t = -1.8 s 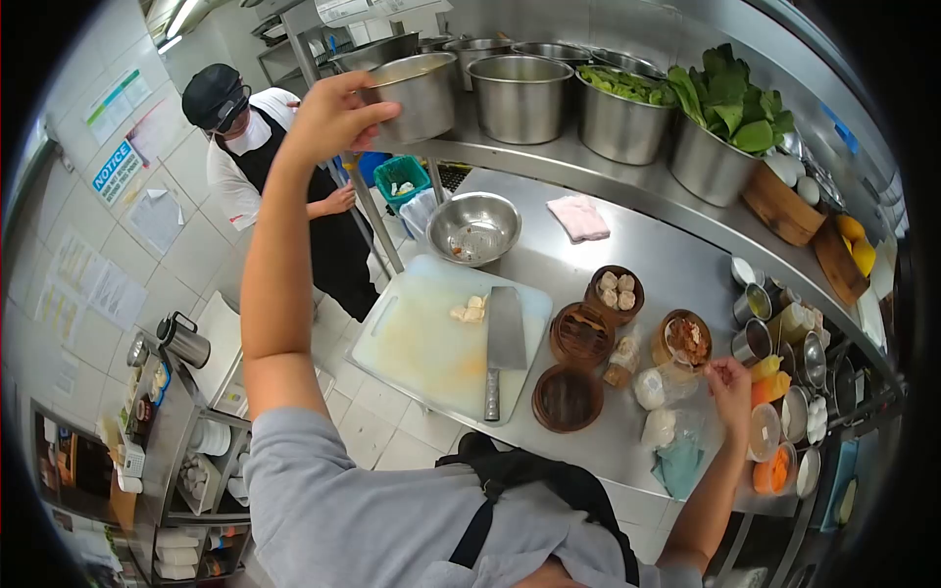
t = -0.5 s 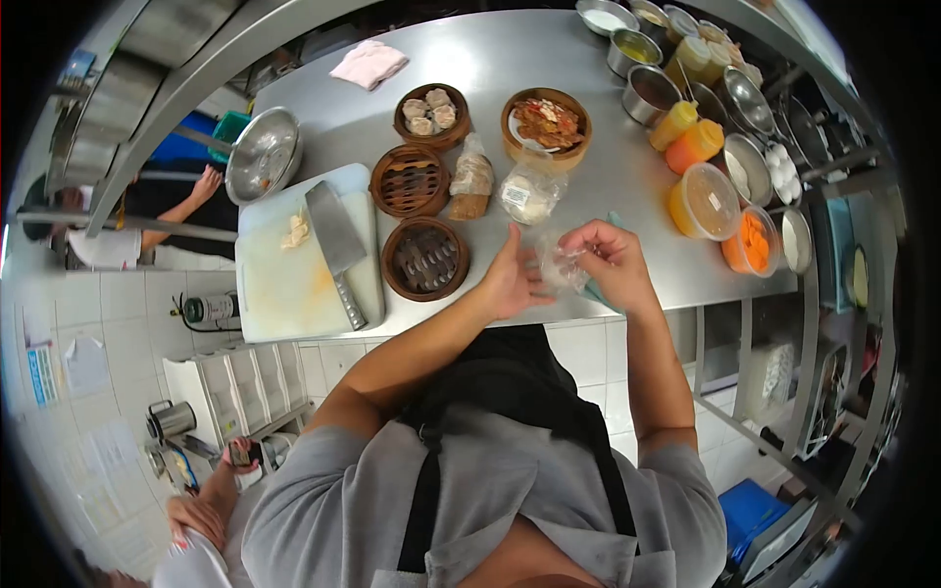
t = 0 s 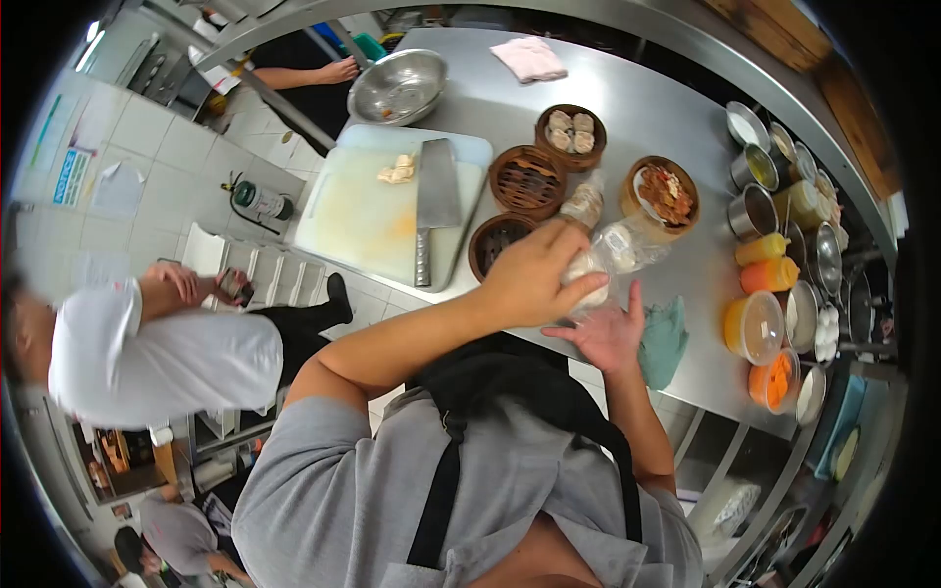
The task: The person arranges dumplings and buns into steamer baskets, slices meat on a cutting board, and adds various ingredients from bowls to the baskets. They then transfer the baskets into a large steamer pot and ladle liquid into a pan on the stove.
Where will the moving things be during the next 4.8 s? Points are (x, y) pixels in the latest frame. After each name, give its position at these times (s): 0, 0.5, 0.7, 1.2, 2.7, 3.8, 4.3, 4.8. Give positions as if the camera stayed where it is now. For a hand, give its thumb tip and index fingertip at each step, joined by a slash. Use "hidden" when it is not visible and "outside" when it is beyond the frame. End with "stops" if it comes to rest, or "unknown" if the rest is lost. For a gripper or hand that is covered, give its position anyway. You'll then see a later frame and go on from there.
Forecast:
pair of white buns: (585, 279) (561, 272) (564, 290) (558, 265) (518, 240) stops
pair of white buns: (617, 247) (617, 247) (617, 247) (617, 247) (617, 247) (627, 298) (588, 265) (563, 242)
clear plastic bag: (585, 273) (557, 264) (553, 292) (387, 253) (432, 296) hidden (523, 289) (445, 236)
clear plastic bag: (629, 245) (629, 245) (629, 245) (629, 245) (629, 245) (645, 297) (597, 265) (572, 243)
left hand: (591, 271)/(580, 241) (558, 270)/(553, 266) (567, 260)/(558, 259) (416, 190)/(395, 199) (493, 255)/(485, 234) (629, 328)/(665, 298) (591, 240)/(575, 241) (570, 237)/(545, 227)
right hand: (638, 280)/(591, 264) (604, 262)/(557, 252) (598, 250)/(546, 239) (581, 243)/(550, 226) (538, 244)/(547, 222) (674, 297)/(650, 271) (636, 265)/(623, 235) (629, 243)/(599, 212)

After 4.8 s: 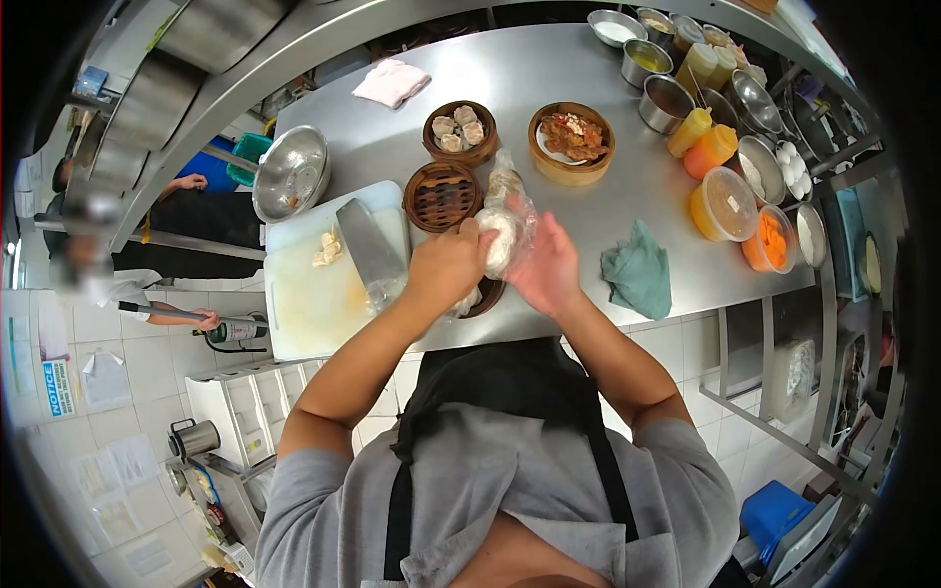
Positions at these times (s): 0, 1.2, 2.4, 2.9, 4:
pair of white buns: (497, 238) (455, 192) (442, 196) stops
clear plastic bag: (387, 294) (345, 328) (388, 353) (378, 392) (371, 445)
clear plastic bag: (504, 235) (390, 282) (400, 305) (403, 316) (433, 433)
left hand: (495, 234)/(469, 236) (333, 241)/(314, 268) (306, 290)/(307, 300) (327, 366)/(293, 356) (322, 483)/(322, 463)
right hand: (552, 208)/(510, 194) (442, 194)/(449, 173) (388, 240)/(386, 253) (391, 332)/(401, 332) (366, 466)/(370, 458)

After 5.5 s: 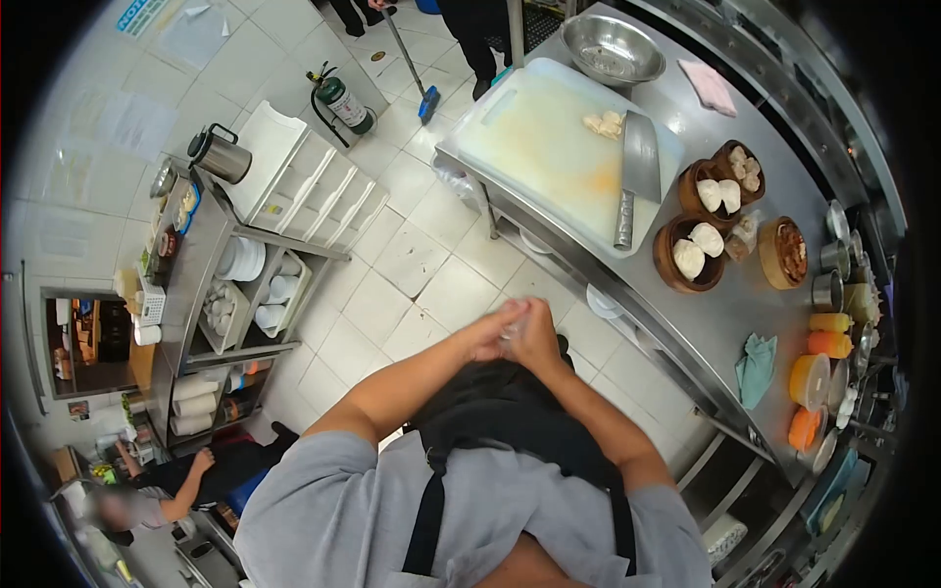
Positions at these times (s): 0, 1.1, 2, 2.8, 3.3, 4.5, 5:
steel cleaver: (638, 168) (638, 168) (638, 168) (638, 168) (638, 168) (627, 240) (586, 191)
plastic-wrapped block of cooked meat: (743, 235) (743, 235) (743, 235) (748, 247) (759, 252) (553, 167) (560, 165)
clear plastic bag: (510, 329) (472, 124) hidden hidden hidden hidden hidden
clear plastic bag: (515, 329) (477, 126) hidden hidden hidden hidden hidden
dark bamboo steamer basket: (688, 254) (688, 254) (689, 254) (699, 272) stops
left hand: (523, 301)/(529, 305) (490, 156)/(484, 131) (706, 225)/(707, 210) (623, 142)/(624, 118) (729, 254)/(786, 246) (548, 171)/(556, 154) (557, 155)/(563, 150)
right hand: (515, 321)/(527, 294) (544, 307)/(552, 311) (709, 275)/(716, 280) (754, 251)/(751, 250) (778, 236)/(759, 229) (612, 273)/(620, 274) (594, 255)/(599, 253)

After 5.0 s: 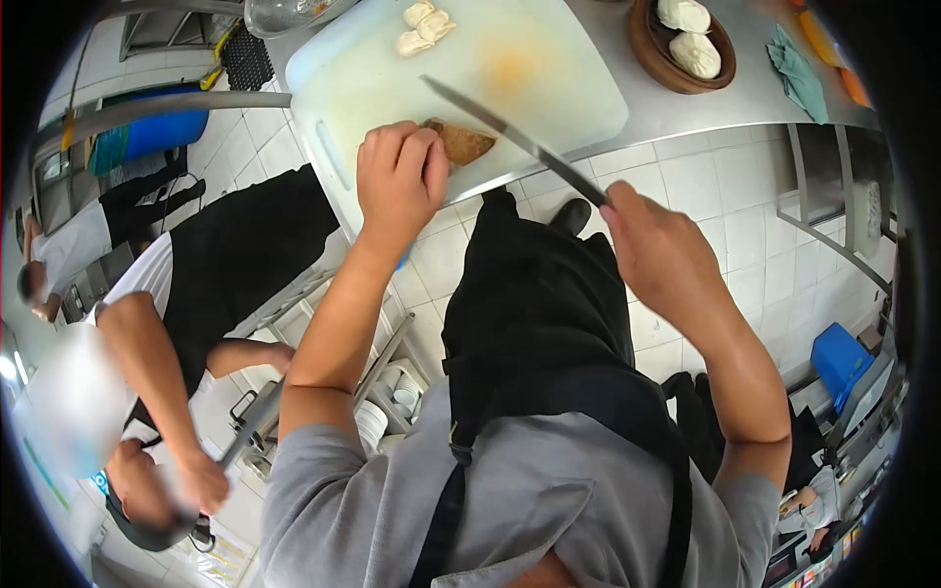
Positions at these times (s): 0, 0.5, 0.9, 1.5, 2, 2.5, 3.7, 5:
steel cleaver: (515, 137) (474, 132) (452, 106) (457, 106) (451, 98) (475, 126) (467, 117) (450, 105)
plastic-wrapped block of cooked meat: (453, 144) (446, 124) (454, 126) (452, 123) (444, 132) stops
right hand: (621, 216)/(623, 207) (614, 222)/(603, 187) (585, 187)/(583, 170) (570, 179)/(577, 171) (572, 174)/(574, 161) (606, 213)/(611, 197) (592, 211)/(600, 201) (573, 197)/(581, 187)

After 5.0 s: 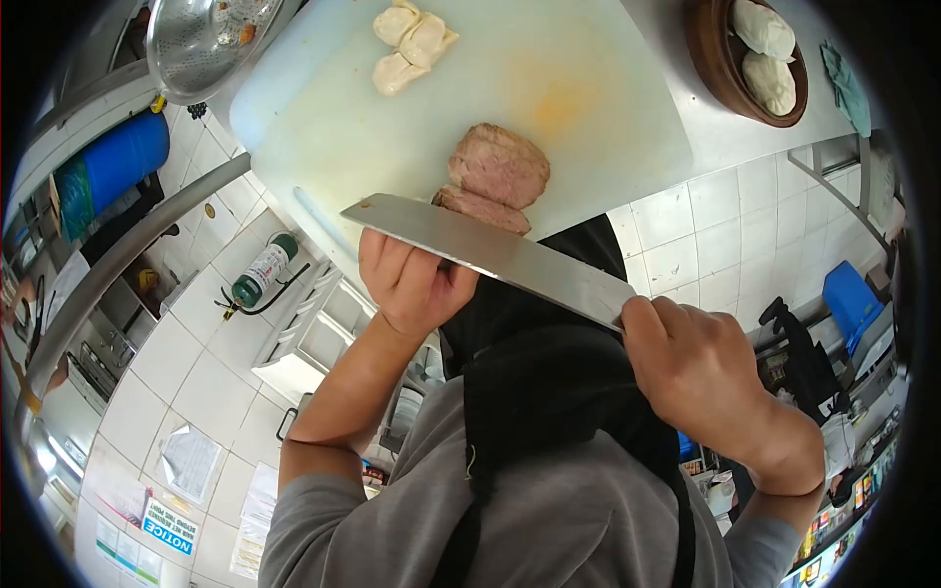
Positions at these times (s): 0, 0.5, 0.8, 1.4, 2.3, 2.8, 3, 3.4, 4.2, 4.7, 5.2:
steel cleaver: (503, 256) (486, 239) (480, 225) (492, 246) (472, 224) (465, 209) (503, 265) (479, 243) (484, 223) (468, 238) (529, 256)
plastic-wrapped block of cooked meat: (473, 220) (477, 219) (469, 235) (472, 225) (464, 237) (469, 235) (469, 222) (472, 221) (468, 235) (459, 238) (468, 236)
right hand: (636, 328)/(648, 329) (620, 311)/(630, 309) (607, 298)/(623, 297) (632, 320)/(637, 316) (599, 295)/(614, 299) (596, 284)/(601, 274) (632, 351)/(643, 352) (605, 322)/(618, 319) (612, 301)/(618, 297) (595, 310)/(608, 309) (635, 336)/(648, 339)

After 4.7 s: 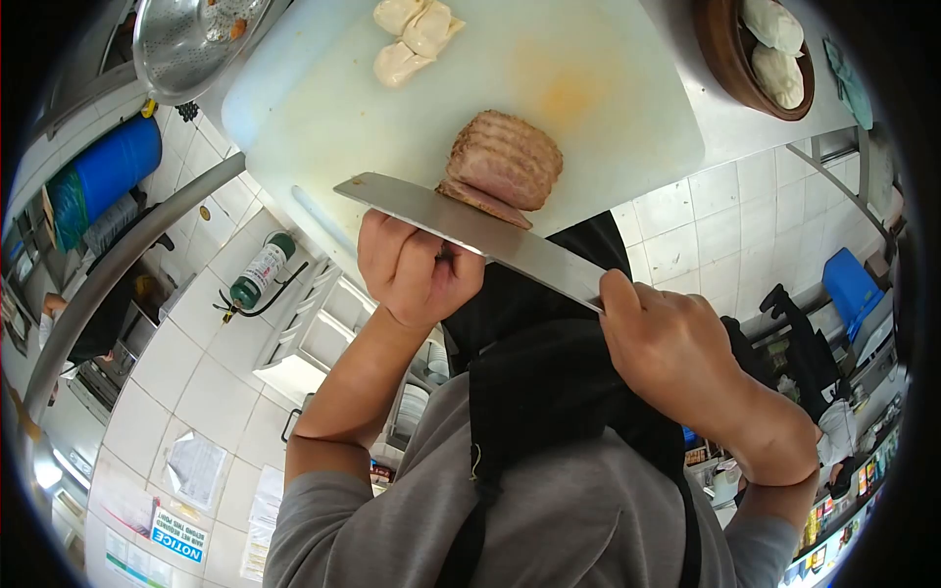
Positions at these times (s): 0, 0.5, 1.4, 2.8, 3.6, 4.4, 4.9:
steel cleaver: (482, 237) (546, 254) (513, 264) (501, 226) (613, 22) outside outside
plastic-wrapped block of cooked meat: (468, 235) (476, 230) (473, 220) (468, 233) (385, 264) (331, 205) (331, 205)
stack of meat slices: (506, 160) (506, 160) (506, 160) (506, 160) (506, 160) (482, 163) (522, 206)
left hand: (453, 222)/(447, 217) (452, 215)/(448, 207) (451, 212)/(446, 210) (446, 217)/(442, 211) (412, 254)/(361, 250) unknown
right hand: (612, 307)/(626, 306) (651, 332)/(664, 336) (630, 347)/(645, 348) (615, 297)/(622, 296) (724, 204)/(733, 161) (468, 212)/(503, 112) (506, 241)/(505, 190)

